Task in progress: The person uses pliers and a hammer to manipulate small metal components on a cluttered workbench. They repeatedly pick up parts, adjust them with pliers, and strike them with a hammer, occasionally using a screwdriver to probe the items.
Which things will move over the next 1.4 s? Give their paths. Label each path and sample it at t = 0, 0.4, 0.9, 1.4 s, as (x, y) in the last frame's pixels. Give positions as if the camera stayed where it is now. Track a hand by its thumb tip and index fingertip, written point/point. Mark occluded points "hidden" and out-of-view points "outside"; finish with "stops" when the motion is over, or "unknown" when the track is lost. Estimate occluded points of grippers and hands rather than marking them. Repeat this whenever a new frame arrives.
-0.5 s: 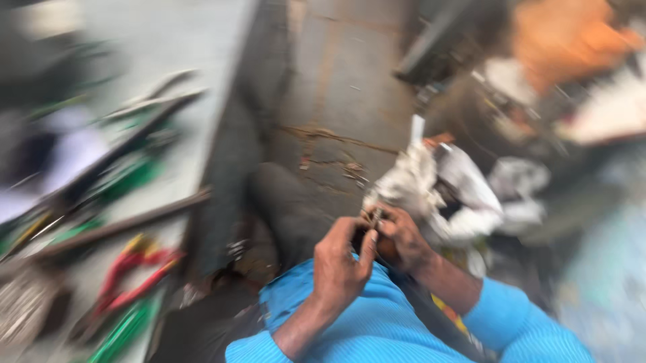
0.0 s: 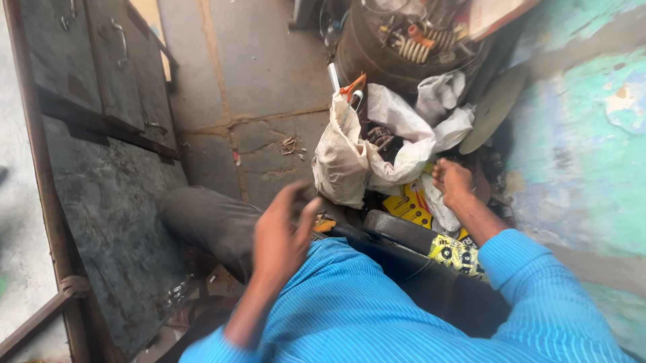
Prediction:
left hand: (316, 205)/(302, 186) outside outside outside
right hand: (436, 152)/(433, 154) (350, 111)/(346, 105) outside outside

